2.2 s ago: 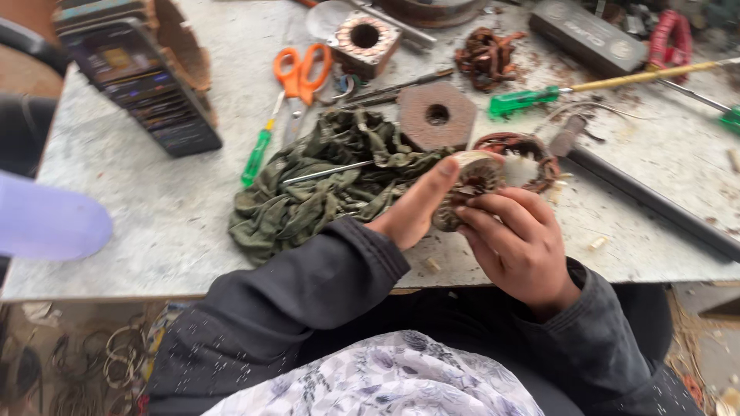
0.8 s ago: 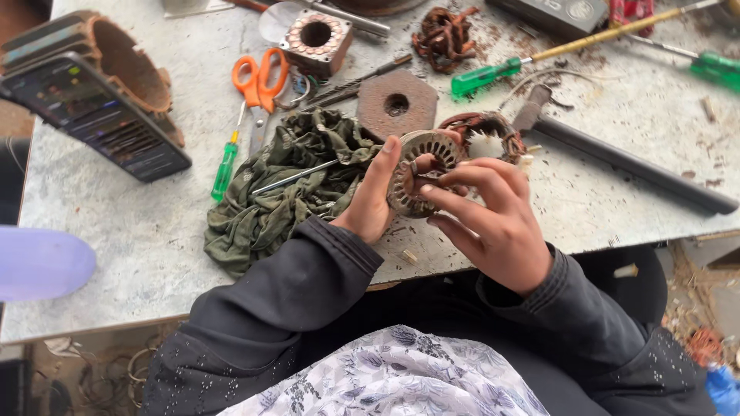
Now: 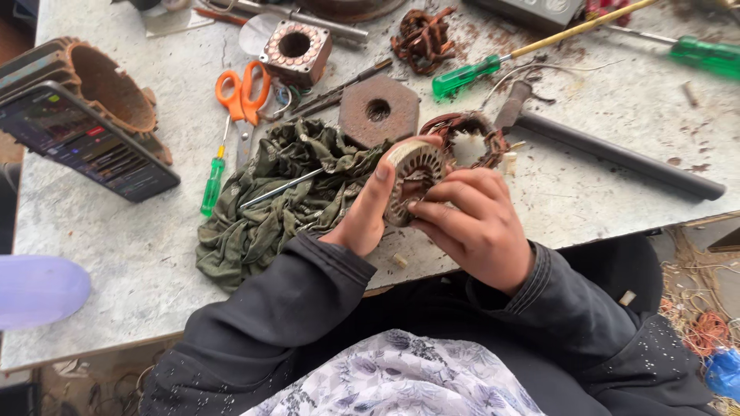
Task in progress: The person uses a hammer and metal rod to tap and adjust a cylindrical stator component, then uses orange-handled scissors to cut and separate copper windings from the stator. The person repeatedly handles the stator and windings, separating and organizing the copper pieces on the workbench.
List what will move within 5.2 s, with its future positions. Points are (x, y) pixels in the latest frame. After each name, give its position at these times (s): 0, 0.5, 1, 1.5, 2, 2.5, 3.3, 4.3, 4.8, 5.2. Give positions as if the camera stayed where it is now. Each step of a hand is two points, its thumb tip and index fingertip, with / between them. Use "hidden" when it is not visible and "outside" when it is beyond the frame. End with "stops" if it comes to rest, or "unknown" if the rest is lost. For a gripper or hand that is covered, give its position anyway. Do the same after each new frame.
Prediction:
round slotted metal stator core: (414, 180) (414, 184) (406, 179) (405, 175) (402, 179) (402, 178) (388, 166) (563, 234) outside hidden
left hand: (380, 160)/(433, 142) (390, 161)/(432, 140) (379, 159)/(422, 137) (373, 152)/(417, 136) (371, 151)/(428, 141) (364, 149)/(423, 137) (347, 145)/(400, 119) (463, 255)/(467, 188) unknown
right hand: (420, 230)/(415, 206) (424, 227)/(423, 213) (423, 225)/(413, 203) (434, 221)/(427, 211) (437, 197)/(428, 177) (465, 186)/(466, 174) (401, 271)/(405, 218) (566, 239)/(588, 193) outside unknown

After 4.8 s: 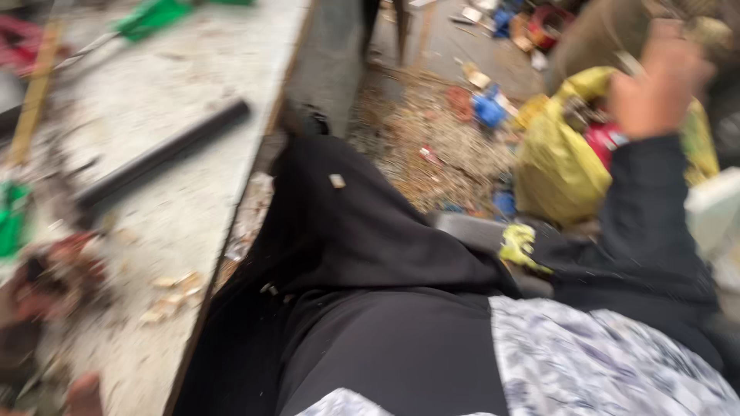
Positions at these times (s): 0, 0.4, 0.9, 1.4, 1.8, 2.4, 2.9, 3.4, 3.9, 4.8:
ring of copper windings: (58, 281) (58, 281) (85, 254) (90, 237) (95, 239) (104, 237) (112, 241) (96, 238) (102, 241) (115, 236)

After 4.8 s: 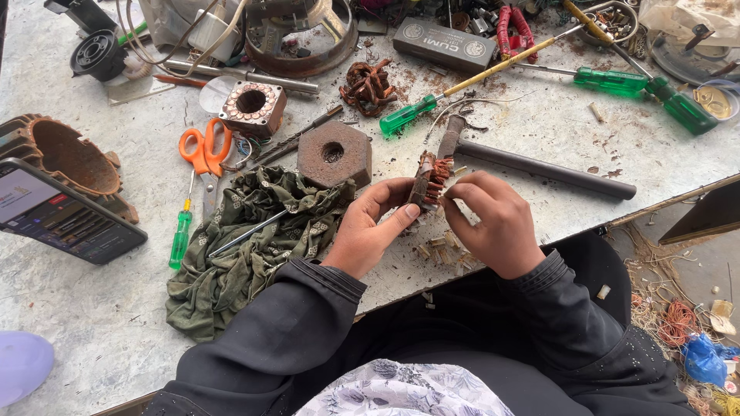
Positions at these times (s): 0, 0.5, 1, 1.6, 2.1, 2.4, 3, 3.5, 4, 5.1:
ring of copper windings: (430, 181) (423, 181) (422, 180) (427, 179) (429, 180) (428, 181) (424, 183) (422, 184) (398, 163) (366, 153)
left hand: (413, 209)/(418, 184) (418, 212)/(417, 184) (410, 205)/(414, 181) (408, 205)/(412, 180) (411, 205)/(415, 182) (407, 203)/(413, 179) (401, 199)/(407, 176) (400, 199)/(406, 176) (377, 184)/(381, 160) (349, 174)/(350, 149)
right hand: (446, 204)/(450, 194) (432, 223)/(438, 212) (435, 218)/(438, 191) (435, 219)/(436, 204) (439, 218)/(433, 200) (445, 206)/(442, 195) (461, 195)/(457, 187) (450, 197)/(448, 190) (451, 198)/(444, 186) (405, 234)/(402, 214)

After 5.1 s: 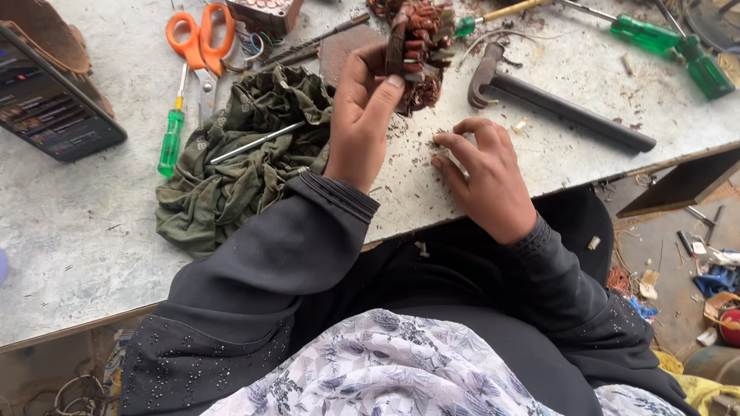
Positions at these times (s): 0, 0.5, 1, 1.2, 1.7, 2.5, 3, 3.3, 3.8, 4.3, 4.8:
ring of copper windings: (419, 55) (411, 60) (411, 56) (415, 62) (447, 81) (444, 97) (435, 101) (431, 94) (456, 91) (456, 96) (456, 103)
orange-handled scissors: (203, 67) (203, 67) (203, 67) (203, 67) (203, 67) (203, 67) (203, 67) (203, 67) (202, 58) (197, 54) outside
left hand: (393, 79)/(399, 48) (389, 81)/(392, 50) (387, 80)/(391, 48) (382, 77)/(390, 50) (404, 110)/(421, 72) (457, 134)/(450, 58) (448, 133)/(435, 64) (442, 109)/(425, 41) (236, 57)/(197, 51) (209, 69)/(164, 34) outside
right hand: (437, 162)/(437, 140) (421, 229)/(428, 216) (437, 267)/(429, 250) (471, 231)/(466, 216) (494, 116)/(508, 59) (475, 93)/(471, 60) (501, 87)/(492, 62) (447, 130)/(456, 64) (459, 116)/(481, 46) (471, 119)/(496, 39) (477, 114)/(501, 37)

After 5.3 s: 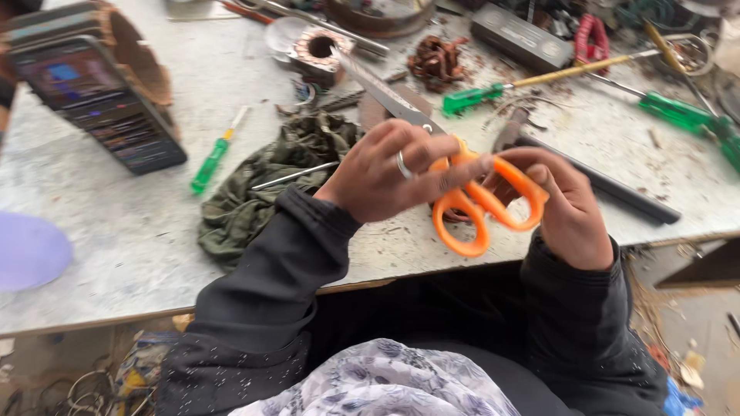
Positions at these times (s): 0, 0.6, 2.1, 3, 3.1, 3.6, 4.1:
ring of copper windings: (491, 191) (457, 182) (462, 165) (455, 164) (454, 166) (443, 168) (468, 160)
orange-handled scissors: (451, 156) (492, 139) (577, 144) (490, 143) (489, 140) (490, 136) (509, 130)
left hand: (450, 176)/(487, 161) (466, 188)/(481, 134) (445, 156)/(454, 148) (431, 144)/(439, 141) (435, 144)/(443, 156) (445, 160)/(416, 149) (434, 161)/(437, 123)
right hand: (532, 170)/(499, 155) (531, 179)/(511, 156) (545, 178)/(563, 160) (472, 188)/(484, 168) (474, 189)/(486, 169) (468, 186)/(480, 166) (483, 170)/(493, 158)

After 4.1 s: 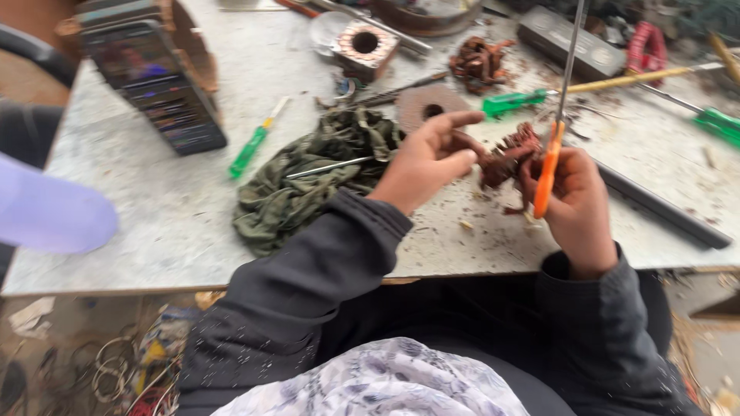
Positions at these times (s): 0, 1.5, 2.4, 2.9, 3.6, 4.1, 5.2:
ring of copper windings: (510, 162) (425, 99) (462, 107) (478, 99) (483, 102) (468, 113) (471, 110)
orange-handled scissors: (557, 133) (496, 145) (517, 142) (531, 149) (530, 146) (515, 149) (510, 163)
left hand: (476, 159)/(481, 121) (388, 88)/(409, 78) (463, 124)/(460, 103) (470, 132)/(469, 102) (475, 143)/(472, 114) (487, 149)/(476, 108) (486, 154)/(487, 124)
right hand: (525, 173)/(537, 161) (495, 203)/(530, 164) (490, 196)/(536, 185) (501, 198)/(523, 176) (489, 192)/(541, 176) (489, 194)/(533, 185) (486, 220)/(498, 209)

